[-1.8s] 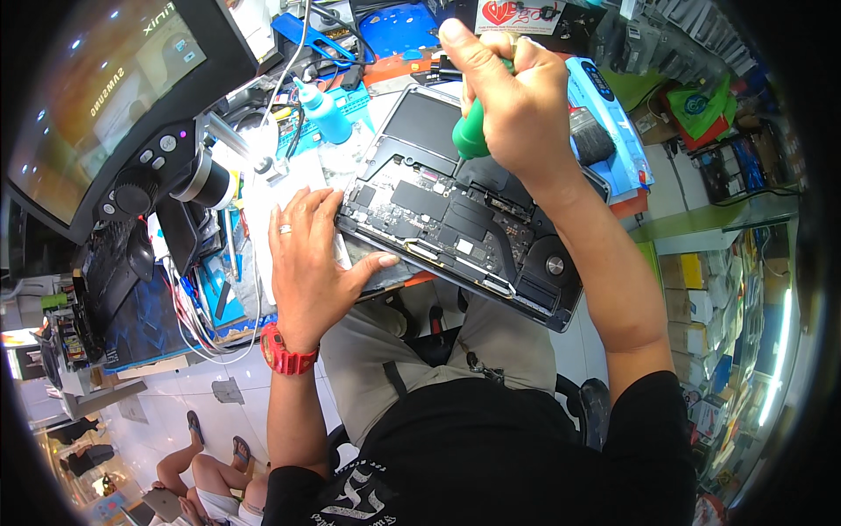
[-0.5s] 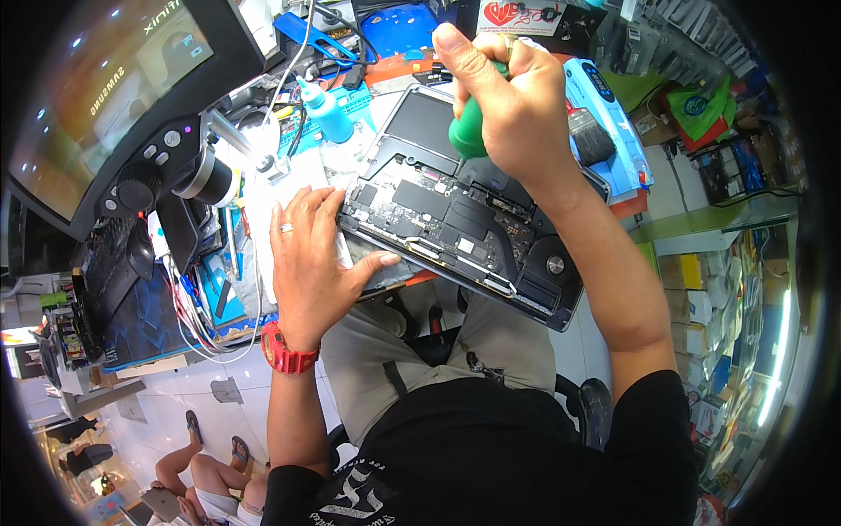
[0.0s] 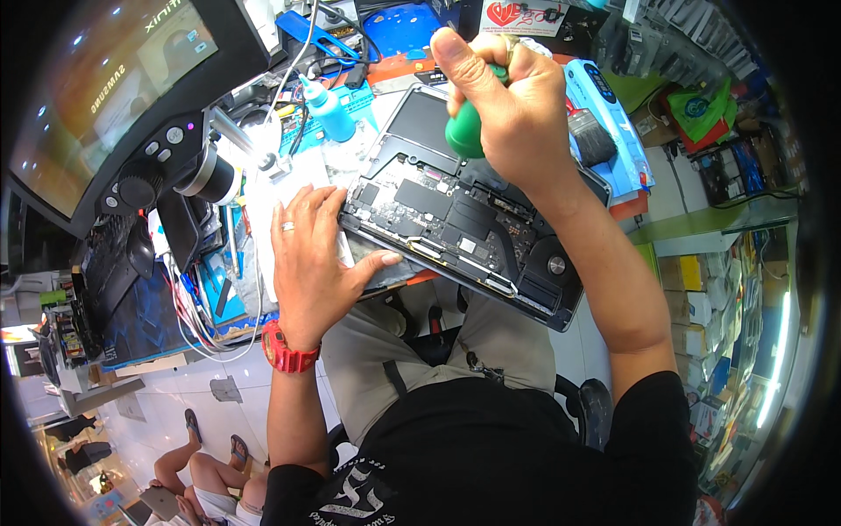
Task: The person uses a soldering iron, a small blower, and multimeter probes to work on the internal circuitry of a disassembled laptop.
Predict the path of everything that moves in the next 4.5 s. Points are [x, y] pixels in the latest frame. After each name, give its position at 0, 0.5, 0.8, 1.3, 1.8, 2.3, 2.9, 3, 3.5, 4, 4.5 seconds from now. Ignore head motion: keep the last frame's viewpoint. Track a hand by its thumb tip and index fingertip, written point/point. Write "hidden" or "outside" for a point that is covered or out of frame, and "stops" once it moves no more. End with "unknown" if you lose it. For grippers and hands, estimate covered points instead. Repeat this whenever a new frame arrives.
green rubber air blower: [469, 126] [471, 131] [474, 124] [474, 132] [470, 133] [456, 109] [456, 119] [456, 121] [456, 130] [443, 128] [426, 131]
right hand: [434, 46]/[438, 86] [446, 40]/[456, 89] [454, 30]/[461, 84] [448, 36]/[463, 90] [440, 44]/[452, 89] [430, 23]/[424, 67] [401, 7]/[424, 66] outside/[414, 65] [429, 19]/[441, 92] [411, 8]/[409, 82] [376, 48]/[409, 75]

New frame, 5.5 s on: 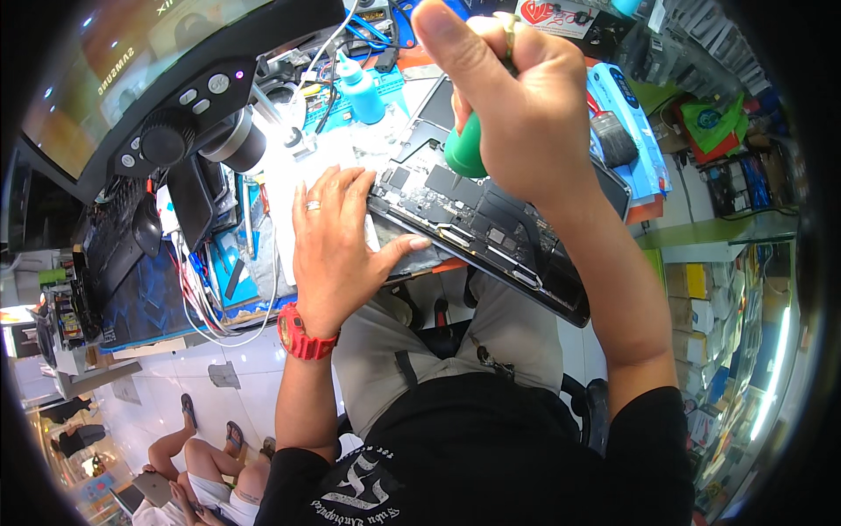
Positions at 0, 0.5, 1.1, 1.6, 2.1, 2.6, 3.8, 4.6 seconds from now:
green rubber air blower: [467, 146] [548, 177] [632, 227] [607, 210] [610, 220] [593, 210] [516, 141] [515, 126]
right hand: [420, 14]/[455, 104] [555, 54]/[546, 134] [667, 147]/[644, 199] [678, 125]/[637, 178] [677, 138]/[638, 192] [658, 110]/[616, 173] [551, 10]/[515, 106] [519, 6]/[514, 93]

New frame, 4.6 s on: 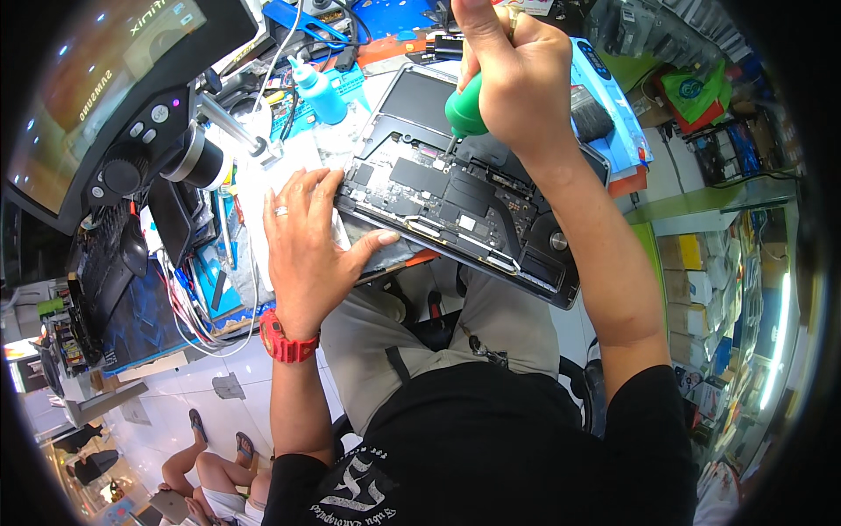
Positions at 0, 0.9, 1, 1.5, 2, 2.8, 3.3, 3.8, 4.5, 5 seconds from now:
green rubber air blower: [468, 108] [456, 112] [453, 102] [442, 110] [442, 101] [440, 105] [474, 86] [578, 18] [546, 40] [539, 38]
right hand: outside/[465, 74] outside/[447, 76] outside/[438, 74] [408, 6]/[408, 67] outside/[410, 61] outside/[409, 63] outside/[501, 35] outside [561, 9]/[573, 17] [586, 13]/[595, 11]

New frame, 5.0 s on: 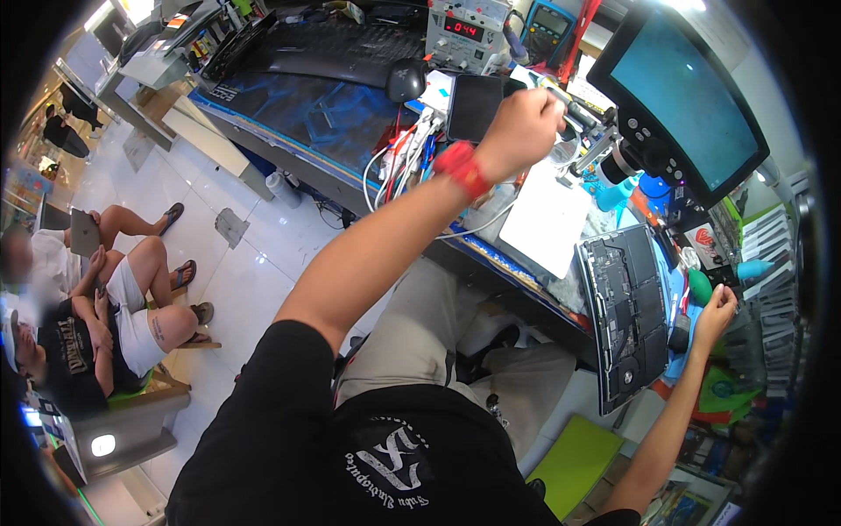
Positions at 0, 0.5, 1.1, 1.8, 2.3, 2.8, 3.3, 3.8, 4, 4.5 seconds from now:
left hand: [556, 106]/[555, 112] [546, 53]/[542, 53] [537, 54]/[525, 53] [540, 53]/[534, 56] [548, 55]/[533, 49] [538, 52]/[528, 47] [541, 55]/[542, 59] [556, 71]/[563, 76] [469, 124]/[471, 119] [384, 229]/[380, 221]
right hand: [722, 286]/[726, 289] [692, 364]/[694, 355] [668, 394]/[676, 383] [669, 397]/[676, 387] [664, 404]/[674, 395] [667, 403]/[677, 393] [668, 404]/[678, 392] [667, 410]/[674, 395] [655, 439]/[661, 427] [560, 430]/[564, 425]

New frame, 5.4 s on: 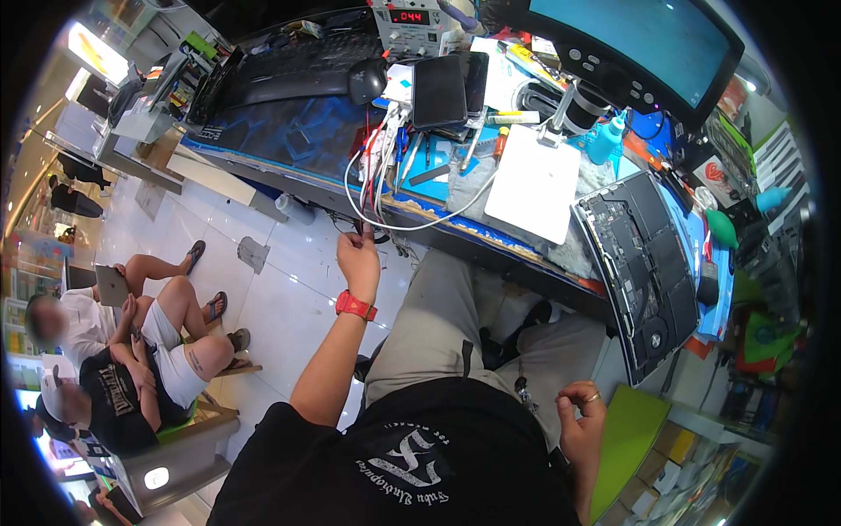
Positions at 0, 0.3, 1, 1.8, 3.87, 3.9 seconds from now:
left hand: [367, 227]/[363, 238] [388, 230]/[386, 221] [392, 239]/[390, 232] [382, 253]/[379, 260] [413, 166]/[392, 159] [415, 165]/[393, 157]
right hand: [560, 400]/[564, 398] [554, 400]/[558, 398] [554, 394]/[556, 394] [530, 395]/[538, 388] [507, 371]/[513, 360] [507, 371]/[513, 361]

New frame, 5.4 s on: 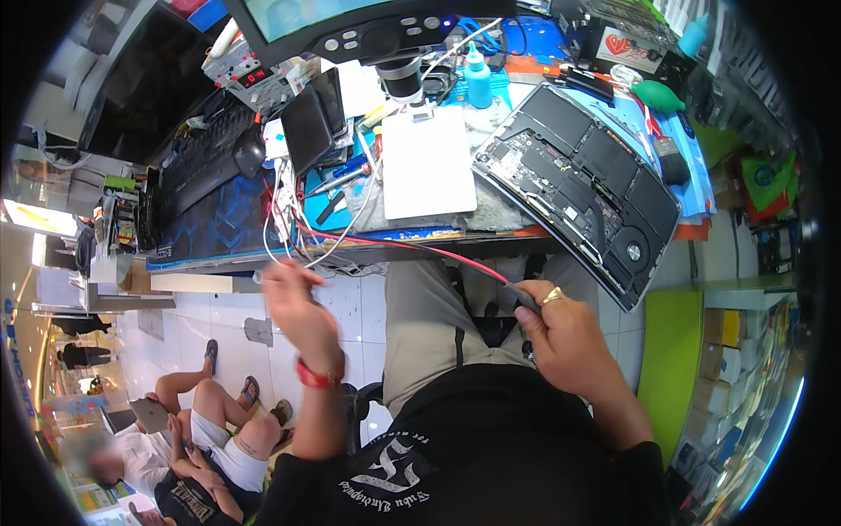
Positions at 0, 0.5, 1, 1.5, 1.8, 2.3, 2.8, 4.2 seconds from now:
multimeter probe with red lead: [528, 301] [502, 306] [486, 340] [460, 364] [461, 363] [519, 306] [563, 269] [433, 243]
multimeter probe with black lead: [522, 305] [495, 311] [481, 345] [462, 368] [463, 367] [524, 313] [559, 272] [544, 178]
left hand: [289, 264]/[302, 258] [421, 292]/[428, 276] [308, 245]/[304, 250] [307, 230]/[305, 245] [302, 224]/[304, 234] [290, 194]/[307, 193] [344, 265]/[333, 254] [469, 254]/[434, 224]
right hand: [521, 312]/[520, 293] [493, 315]/[484, 294] [485, 350]/[479, 334] [466, 368]/[452, 360] [466, 366]/[456, 358] [522, 328]/[515, 302] [560, 289]/[560, 262] [555, 194]/[559, 171]

